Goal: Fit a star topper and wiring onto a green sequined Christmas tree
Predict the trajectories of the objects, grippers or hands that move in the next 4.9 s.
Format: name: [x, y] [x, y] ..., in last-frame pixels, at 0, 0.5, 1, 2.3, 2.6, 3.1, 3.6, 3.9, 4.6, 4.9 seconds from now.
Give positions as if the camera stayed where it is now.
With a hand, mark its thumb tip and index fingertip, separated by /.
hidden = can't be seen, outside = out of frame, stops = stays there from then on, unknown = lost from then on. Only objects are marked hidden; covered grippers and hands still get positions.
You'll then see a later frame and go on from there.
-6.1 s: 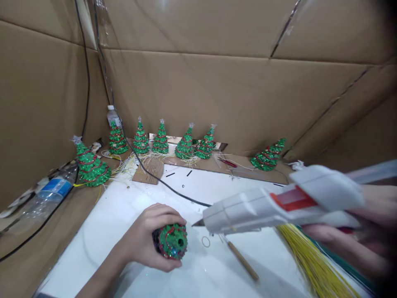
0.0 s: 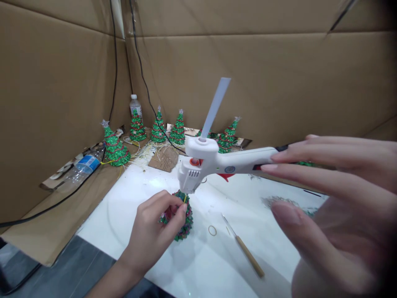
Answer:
white hot glue gun: [208, 161] [197, 151] [197, 151] [197, 151] [197, 151] [197, 151] [197, 151] [197, 152] [200, 162] [199, 163]
short yellow wire piece: [185, 199] [185, 197] [187, 196] [169, 192] hidden hidden hidden hidden hidden hidden
left hand: [182, 206]/[184, 214] [183, 202]/[185, 211] [184, 202]/[186, 210] [166, 198]/[167, 205] [147, 180]/[145, 184] [140, 177]/[138, 173] [141, 174]/[139, 170] [143, 171]/[142, 169] [166, 120]/[178, 118] [174, 119]/[183, 125]
right hand: [266, 194]/[262, 167] [263, 200]/[258, 177] [266, 198]/[270, 182] [227, 192]/[224, 189] [226, 196]/[222, 189] [227, 190]/[224, 182] [225, 139]/[207, 120] [215, 139]/[210, 135] [230, 176]/[244, 172] [222, 176]/[237, 170]

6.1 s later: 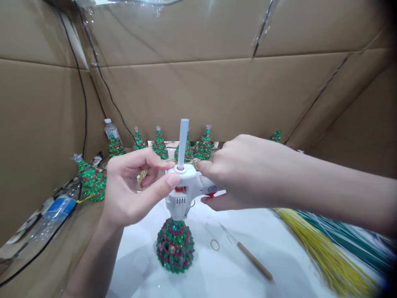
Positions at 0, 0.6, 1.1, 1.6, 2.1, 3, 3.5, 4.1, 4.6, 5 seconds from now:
green sequined Christmas tree: [175, 246] [175, 246] [175, 244] [177, 253] [178, 261] [178, 261] [180, 264] [181, 261] stops
white hot glue gun: [185, 187] [186, 186] [185, 178] [264, 164] [255, 201] [229, 208] [247, 200] [246, 212] [245, 195] [220, 171]
left hand: [175, 174]/[171, 175] [174, 188]/[170, 169] [181, 250]/[171, 218] [186, 262]/[177, 228] [189, 282]/[177, 242] [188, 281]/[177, 241] [187, 279]/[181, 243] [189, 277]/[182, 241] [188, 277]/[179, 241] [186, 278]/[177, 242]
right hand: [210, 189]/[214, 179] [208, 189]/[217, 180] [205, 179]/[219, 169] [251, 174]/[273, 174] [244, 203]/[261, 209] [228, 216]/[242, 219] [243, 203]/[269, 211] [244, 214]/[264, 219] [240, 204]/[253, 201] [221, 178]/[229, 174]

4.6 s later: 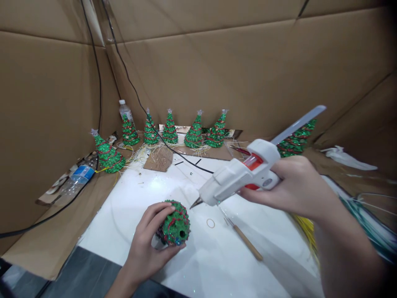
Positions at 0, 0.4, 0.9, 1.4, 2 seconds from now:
white hot glue gun: [243, 173] [226, 155] [215, 172] stops
left hand: [180, 239]/[175, 209] [178, 239]/[173, 210] [177, 236]/[171, 209] [177, 232]/[171, 206] [177, 225]/[169, 201]
right hand: [237, 182]/[254, 184] [227, 162]/[237, 160] [226, 171]/[217, 164] [218, 176]/[217, 170] [238, 172]/[236, 164]

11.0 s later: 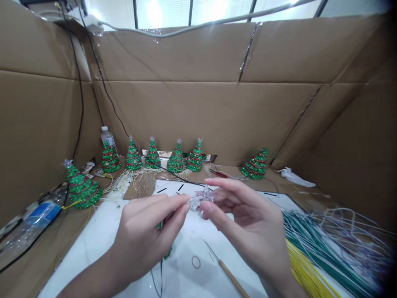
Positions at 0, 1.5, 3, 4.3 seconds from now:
clear star topper with white wire: [204, 198] [273, 168] [207, 197] [195, 204]
left hand: [186, 204]/[193, 205] [180, 196]/[182, 209] [183, 202]/[188, 195] [181, 204]/[193, 202]
right hand: [201, 202]/[202, 184] [259, 165]/[263, 160] [204, 198]/[203, 205] [199, 201]/[192, 206]

